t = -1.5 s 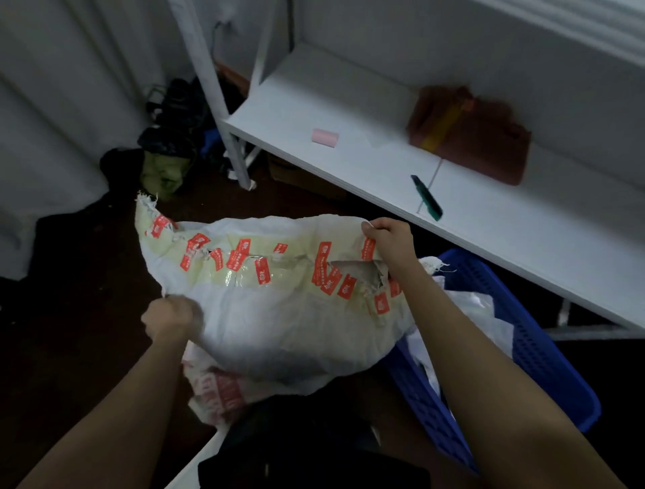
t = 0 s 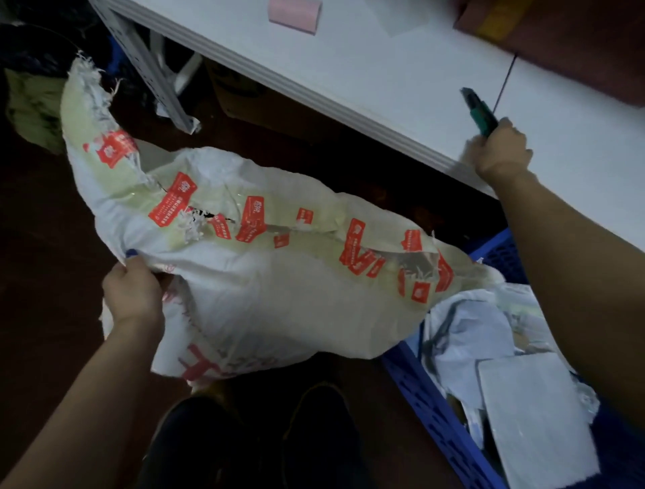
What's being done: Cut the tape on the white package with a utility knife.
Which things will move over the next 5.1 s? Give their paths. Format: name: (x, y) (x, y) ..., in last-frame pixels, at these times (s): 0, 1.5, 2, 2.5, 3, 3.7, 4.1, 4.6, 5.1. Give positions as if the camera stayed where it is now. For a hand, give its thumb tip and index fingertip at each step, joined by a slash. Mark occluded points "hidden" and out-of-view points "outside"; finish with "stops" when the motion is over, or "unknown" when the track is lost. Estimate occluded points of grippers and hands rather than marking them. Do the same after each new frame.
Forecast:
white woven sack with red tape: (267, 282) (253, 283) (234, 304) (250, 316) (246, 329) (251, 330) (251, 329) (253, 330) (252, 322)
green utility knife: (484, 119) (490, 218) (456, 304) (433, 307) (425, 300) (417, 298) (392, 286) (424, 299) (422, 294)
left hand: (136, 252)/(145, 254) (386, 296)/(387, 273) (363, 320)/(370, 277) (369, 321)/(383, 273) (365, 326)/(376, 277) (361, 319)/(384, 273) (357, 309)/(382, 268) (362, 311)/(390, 273) (354, 300)/(379, 257)
right hand: (487, 137)/(507, 126) (456, 248)/(455, 253) (423, 355)/(444, 353) (413, 347)/(432, 336) (407, 339)/(429, 326) (400, 335)/(423, 324) (384, 318)/(408, 308) (409, 335)/(436, 319) (408, 333)/(431, 317)

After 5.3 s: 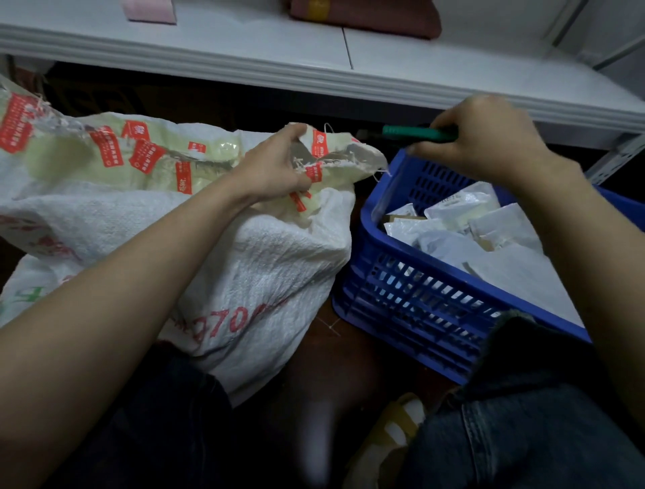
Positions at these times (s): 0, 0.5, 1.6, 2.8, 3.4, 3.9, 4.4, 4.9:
white woven sack with red tape: (202, 280) (171, 246) (189, 253) (193, 261) (187, 261) (192, 255) (179, 263) (136, 290)
green utility knife: (411, 133) (364, 99) (292, 124) (287, 144) (321, 154) (278, 88) (122, 64) (64, 88)
left hand: (308, 183)/(303, 125) (342, 215)/(349, 168) (245, 169)/(234, 141) (238, 176)/(244, 125) (231, 172)/(225, 120) (174, 121)/(168, 86) outside outside
right hand: (402, 145)/(424, 141) (344, 118)/(347, 134) (261, 156)/(274, 146) (285, 150)/(303, 145) (316, 163)/(335, 158) (258, 93)/(281, 127) (97, 79)/(126, 106) (40, 141)/(88, 136)

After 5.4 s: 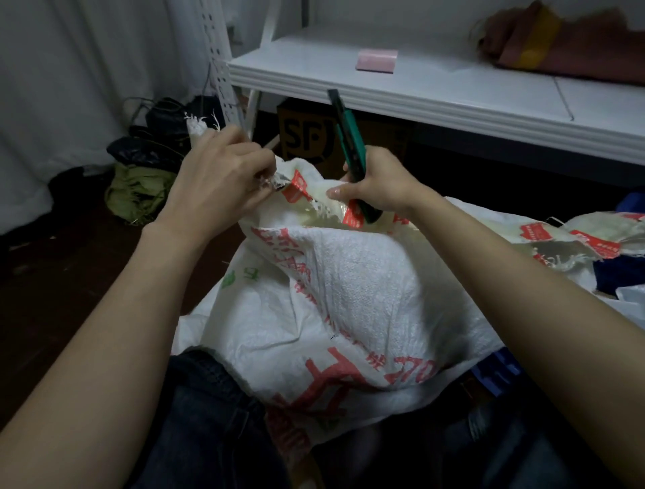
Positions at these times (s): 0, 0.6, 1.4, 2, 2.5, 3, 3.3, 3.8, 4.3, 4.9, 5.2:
white woven sack with red tape: (343, 302) (349, 299) (355, 294) (353, 294) (352, 296) (352, 295) (353, 294) (356, 291) (363, 305) (354, 296) (354, 294)
green utility knife: (352, 144) (378, 105) (343, 166) (348, 174) (337, 160) (331, 168) (340, 177) (396, 116) (343, 140) (353, 129) (374, 107)
left hand: (265, 181)/(256, 177) (283, 188)/(282, 177) (278, 187)/(280, 132) (272, 183)/(279, 126) (272, 183)/(279, 125) (273, 183)/(283, 123) (280, 184)/(290, 119) (263, 173)/(268, 161) (320, 200)/(323, 194) (266, 172)/(260, 158) (276, 173)/(262, 163)
right hand: (326, 198)/(343, 177) (345, 150)/(364, 136) (342, 173)/(359, 173) (342, 178)/(354, 163) (339, 161)/(354, 155) (333, 167)/(349, 156) (341, 176)/(357, 170) (369, 125)/(385, 151) (307, 164)/(320, 171) (329, 160)/(337, 158) (352, 138)/(360, 128)

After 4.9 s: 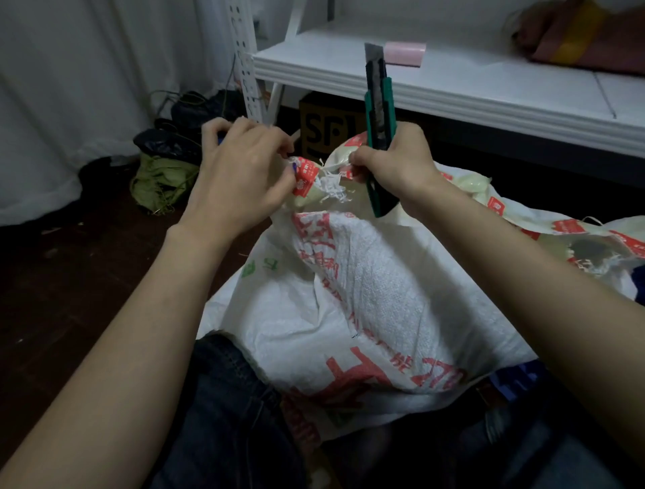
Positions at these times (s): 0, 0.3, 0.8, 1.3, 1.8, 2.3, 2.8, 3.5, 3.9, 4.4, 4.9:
white woven sack with red tape: (373, 292) (373, 291) (375, 295) (375, 297) (377, 295) (380, 296) (381, 294) (382, 300) (377, 300) (391, 287) (414, 285)
green utility knife: (380, 121) (402, 98) (391, 105) (387, 112) (406, 110) (395, 103) (369, 161) (349, 186) (336, 213) (422, 177) (551, 159)
left hand: (290, 162)/(284, 149) (299, 163)/(285, 153) (307, 178)/(298, 187) (291, 156)/(299, 146) (273, 177)/(292, 181) (301, 172)/(304, 154) (304, 179)/(307, 153) (300, 190)/(316, 163) (291, 174)/(315, 111) (285, 162)/(277, 105) (364, 151)/(356, 132)
right hand: (353, 153)/(361, 150) (378, 130)/(387, 120) (368, 131)/(376, 123) (362, 146)/(367, 136) (377, 143)/(383, 133) (369, 123)/(387, 138) (361, 163)/(369, 156) (348, 191)/(375, 195) (336, 223)/(351, 220) (418, 182)/(422, 197) (535, 159)/(526, 175)

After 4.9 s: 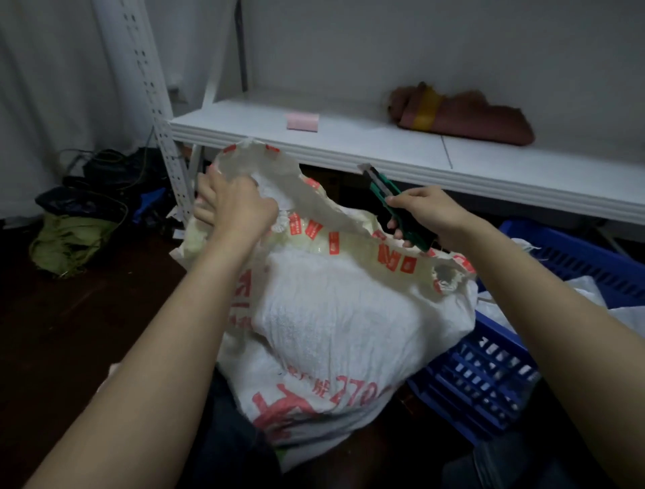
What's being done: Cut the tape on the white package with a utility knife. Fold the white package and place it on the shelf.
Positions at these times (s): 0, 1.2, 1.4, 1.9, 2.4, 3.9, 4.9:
white woven sack with red tape: (317, 308) (321, 287) (323, 285) (323, 287) (313, 288) (308, 310) (301, 230)
green utility knife: (393, 202) (414, 148) (412, 153) (409, 144) (403, 139) (404, 145) (404, 145)
left hand: (262, 202)/(255, 187) (356, 211)/(356, 202) (352, 210)/(356, 200) (352, 216)/(355, 209) (349, 209)/(362, 215) (325, 246)/(316, 226) (296, 286)/(295, 297)
right hand: (387, 201)/(385, 213) (413, 142)/(409, 144) (419, 140)/(412, 151) (397, 143)/(402, 149) (388, 141)/(386, 158) (349, 239)/(345, 244) (351, 235)/(346, 232)

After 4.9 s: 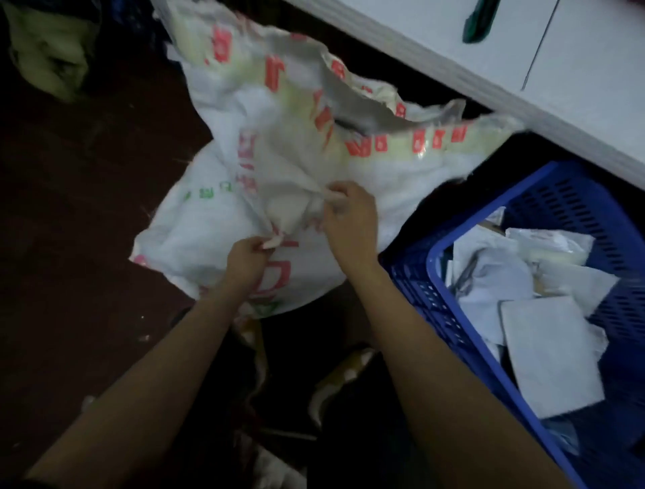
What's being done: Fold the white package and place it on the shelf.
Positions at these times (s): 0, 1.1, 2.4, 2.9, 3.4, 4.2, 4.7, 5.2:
white woven sack with red tape: (287, 181) (297, 198) (395, 252) (344, 238) (343, 218) (339, 223) (315, 256) (315, 231)
left hand: (275, 243)/(275, 245) (244, 329)/(272, 317) (386, 314)/(381, 314) (304, 326)/(311, 332) (302, 250)/(302, 261) (258, 279)/(272, 279) (276, 303)/(284, 294) (228, 349)/(219, 327)
right hand: (335, 208)/(334, 195) (389, 193)/(378, 222) (480, 332)/(457, 346) (357, 291)/(332, 301) (384, 253)/(377, 265) (354, 264)/(349, 286) (320, 290)/(312, 291) (321, 240)/(311, 245)

